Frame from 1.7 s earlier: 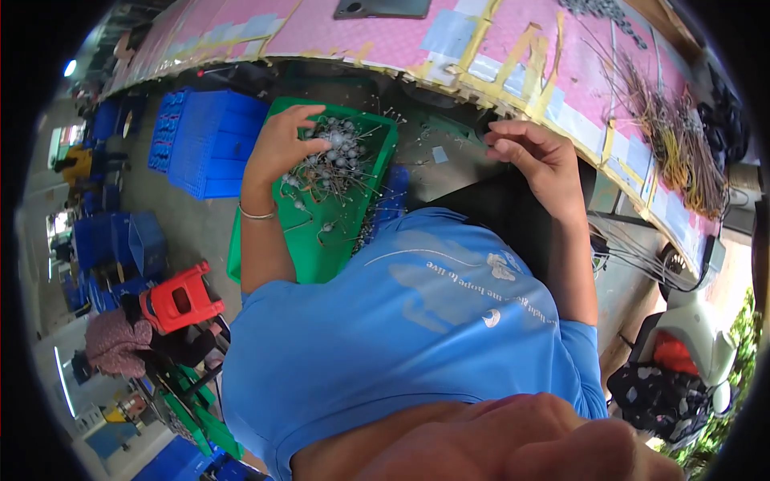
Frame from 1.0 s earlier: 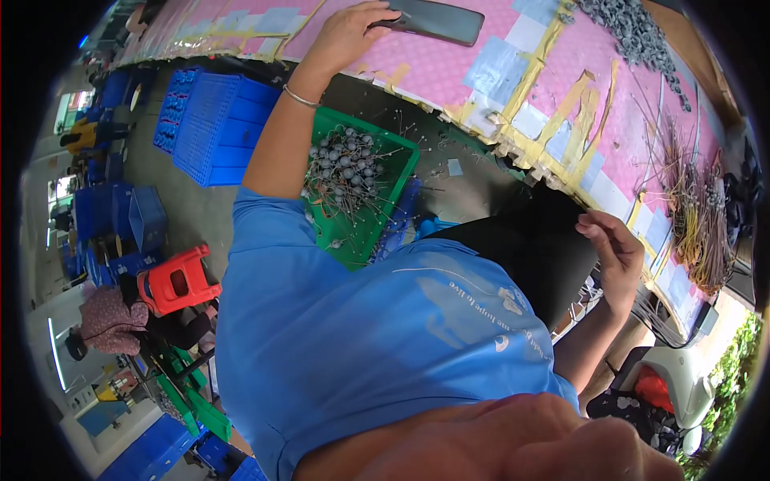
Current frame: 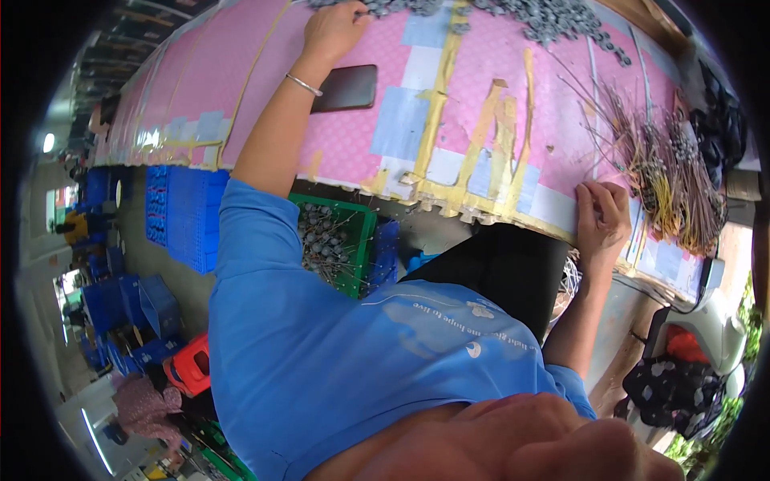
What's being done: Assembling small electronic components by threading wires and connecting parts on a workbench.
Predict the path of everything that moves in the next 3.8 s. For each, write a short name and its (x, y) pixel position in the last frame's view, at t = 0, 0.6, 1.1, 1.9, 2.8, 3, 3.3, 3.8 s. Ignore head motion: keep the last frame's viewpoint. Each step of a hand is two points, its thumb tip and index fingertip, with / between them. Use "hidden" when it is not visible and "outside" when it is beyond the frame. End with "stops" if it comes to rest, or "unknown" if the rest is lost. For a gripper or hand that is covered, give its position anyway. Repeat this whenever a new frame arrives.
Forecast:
gray round plastic housing: hidden (555, 203) (535, 205) (515, 206) (520, 249) (521, 245) (512, 231) (510, 199)
thin wire lead assembly: hidden (636, 195) (591, 211) (521, 236) (510, 275) (511, 274) (516, 251) (505, 241)
left hand: (361, 22)/(362, 11) (544, 199)/(569, 178) (550, 475)/(561, 452) (508, 224)/(522, 192) (516, 239)/(530, 229) (518, 235)/(531, 227) (507, 222)/(519, 209) (507, 219)/(519, 179)
right hand: (586, 188)/(592, 183) (639, 209)/(634, 200) (595, 218)/(593, 209) (537, 231)/(535, 213) (543, 217)/(528, 199) (547, 219)/(536, 213) (533, 200)/(522, 198) (539, 140)/(534, 129)

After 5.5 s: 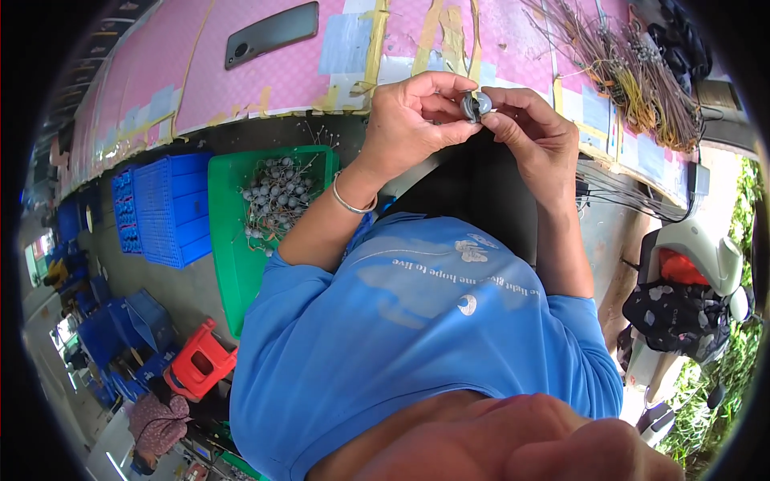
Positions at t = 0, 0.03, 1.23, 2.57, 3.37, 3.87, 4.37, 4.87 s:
gray round plastic housing: (470, 106) (470, 107) (478, 103) (381, 138) hidden hidden hidden hidden
thin wire lead assembly: (476, 118) (477, 119) (478, 117) (411, 127) hidden hidden hidden hidden
gray domed plastic cap: (482, 103) (482, 104) (482, 101) (388, 136) hidden hidden hidden hidden
gray round plastic housing: hidden hidden hidden hidden hidden outside (427, 93) (441, 97)
thin wire lead assembly: hidden hidden hidden hidden hidden (556, 72) (438, 93) (450, 113)
left hand: (472, 127)/(471, 86) (472, 128)/(473, 88) (482, 124)/(474, 77) (377, 151)/(369, 134) outside outside (433, 97)/(430, 76) (440, 108)/(442, 79)
right hand: (491, 116)/(487, 94) (493, 117)/(489, 96) (499, 99)/(482, 87) (465, 135)/(450, 120) (601, 97)/(605, 90) (557, 86)/(556, 71) (451, 86)/(445, 72) (461, 113)/(463, 105)

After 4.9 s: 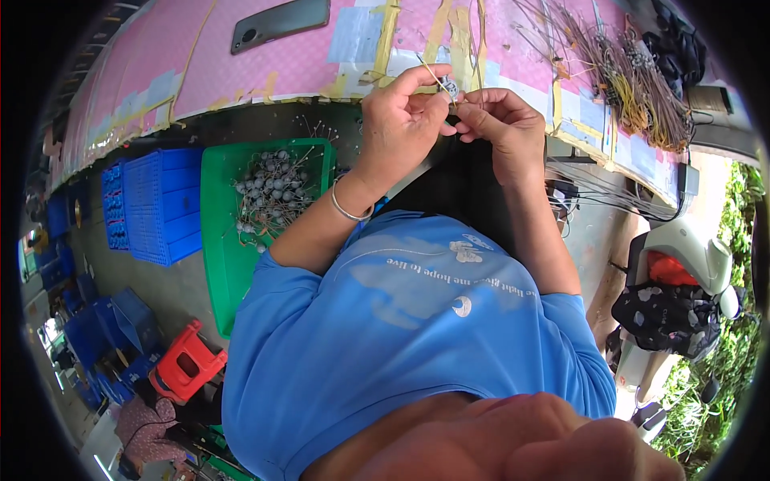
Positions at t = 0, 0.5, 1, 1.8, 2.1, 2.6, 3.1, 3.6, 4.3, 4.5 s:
gray round plastic housing: (448, 90) (443, 92) (474, 133) (477, 112) (445, 62) (453, 75) (453, 73) (449, 69) (458, 103) (457, 106)
thin wire lead assembly: (455, 106) (450, 116) (460, 174) (465, 158) (437, 113) (441, 116) (436, 118) (441, 117) (451, 151) (448, 162)
gray domed plastic cap: hidden hidden hidden hidden hidden outside (489, 12) (491, 20) (469, 103) (465, 105)
left hand: (446, 101)/(449, 74) (436, 84)/(443, 69) (468, 122)/(479, 113) (477, 131)/(484, 91) (451, 82)/(449, 49) (454, 92)/(456, 61) (454, 91)/(459, 61) (452, 85)/(452, 55) (455, 122)/(458, 85) (459, 119)/(465, 88)
right hand: (466, 107)/(468, 99) (456, 125)/(459, 115) (485, 106)/(468, 99) (482, 89)/(473, 89) (546, 21)/(550, 14) outside (515, 15)/(516, 11) (494, 21)/(496, 11) (481, 115)/(476, 95) (474, 113)/(470, 96)

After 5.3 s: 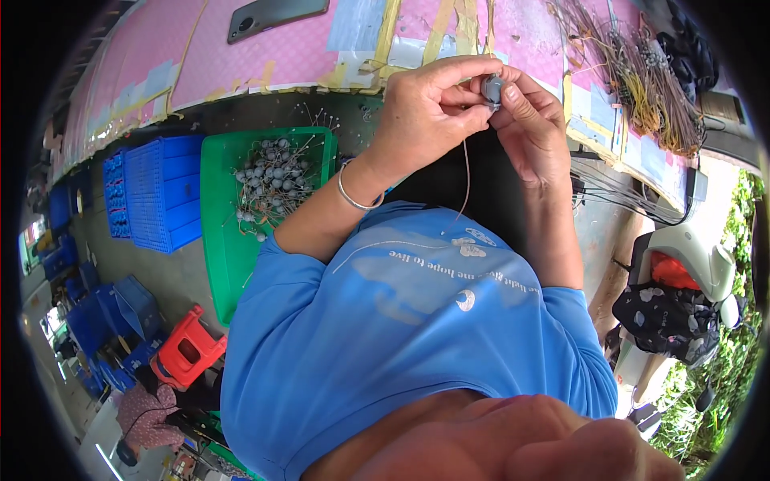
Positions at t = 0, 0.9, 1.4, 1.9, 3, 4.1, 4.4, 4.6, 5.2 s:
gray round plastic housing: (490, 90) (464, 101) (441, 106) hidden hidden hidden hidden hidden hidden
thin wire lead assembly: (466, 147) (433, 144) (416, 145) hidden hidden hidden hidden hidden hidden
gray domed plastic cap: (493, 88) (469, 100) (445, 104) hidden hidden hidden hidden hidden hidden
gray round plastic housing: hidden hidden hidden hidden outside (434, 79) (443, 84) (456, 87) (467, 80)
thin wire lead assembly: hidden hidden hidden hidden hidden hidden hidden (597, 65) (559, 31)
left hand: (482, 111)/(496, 66) (454, 113)/(454, 90) (429, 115)/(433, 94) (233, 169)/(227, 152) outside (439, 93)/(447, 66) (446, 92)/(449, 72) (466, 96)/(464, 77) (478, 88)/(479, 66)
right hand: (512, 85)/(484, 70) (484, 111)/(478, 85) (483, 94)/(467, 84) (531, 80)/(525, 67) (589, 36)/(584, 38) (592, 37)/(592, 32) (598, 75)/(604, 68) (603, 67)/(607, 62) (559, 31)/(559, 33)

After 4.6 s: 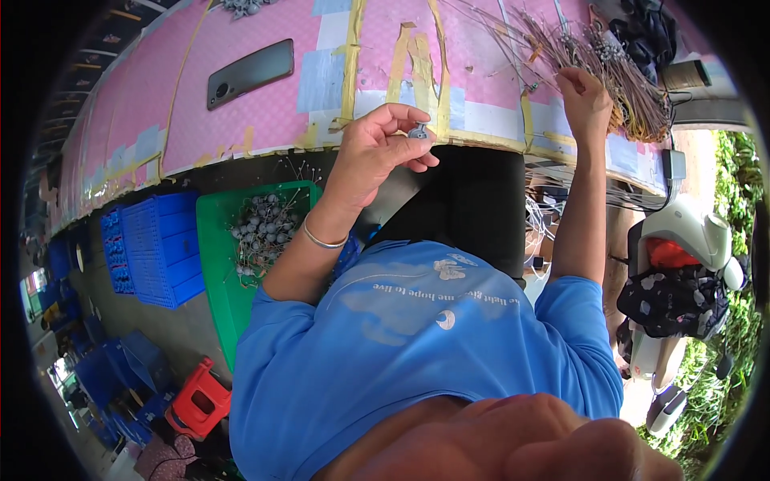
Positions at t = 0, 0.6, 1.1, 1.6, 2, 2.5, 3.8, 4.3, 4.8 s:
gray round plastic housing: (419, 132) (428, 123) (427, 133) (467, 113) (455, 96) (432, 112) (429, 108) (436, 106) (432, 100)
thin wire lead assembly: (553, 75) (510, 52) (531, 50) (521, 69) (470, 117) (435, 131) (464, 141) (459, 133) (450, 130)
gray domed plastic cap: hidden hidden hidden hidden hidden hidden hidden outside (456, 26)
left hand: (428, 140)/(425, 121) (439, 129)/(437, 106) (437, 141)/(439, 121) (477, 126)/(478, 102) (458, 111)/(461, 84) (420, 103)/(438, 94) (434, 127)/(432, 91) (439, 124)/(440, 94) (434, 119)/(434, 87)
right hand: (559, 76)/(563, 69) (510, 51)/(511, 53) (539, 48)/(538, 42) (532, 67)/(524, 64) (493, 113)/(489, 111) (456, 153)/(459, 147) (434, 76)/(428, 75) outside (462, 29)/(459, 21)

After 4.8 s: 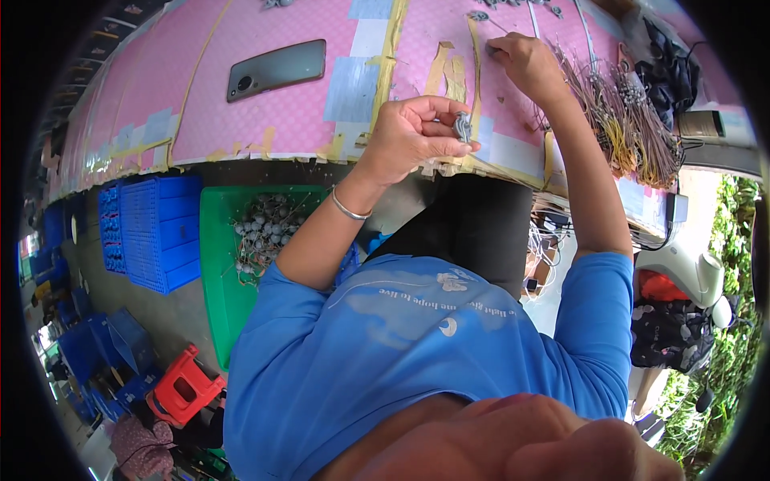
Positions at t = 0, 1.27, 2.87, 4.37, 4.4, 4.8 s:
gray round plastic housing: (463, 126) (473, 151) (340, 191) hidden hidden hidden
thin wire lead assembly: (476, 159) (475, 166) (344, 235) hidden hidden hidden
gray domed plastic cap: (491, 49) (476, 149) (346, 189) hidden hidden hidden
gray round plastic housing: hidden hidden hidden (426, 110) (429, 117) (452, 142)
thin wire lead assembly: hidden hidden hidden (513, 139) (507, 142) (465, 162)
left hand: (463, 146)/(466, 113) (465, 163)/(472, 127) (330, 206)/(330, 186) (428, 116)/(432, 99) (430, 123)/(434, 105) (446, 157)/(454, 126)
right hand: (497, 54)/(494, 45) (488, 150)/(475, 130) (434, 176)/(423, 165) (514, 148)/(523, 133) (509, 148)/(518, 133) (468, 174)/(475, 154)

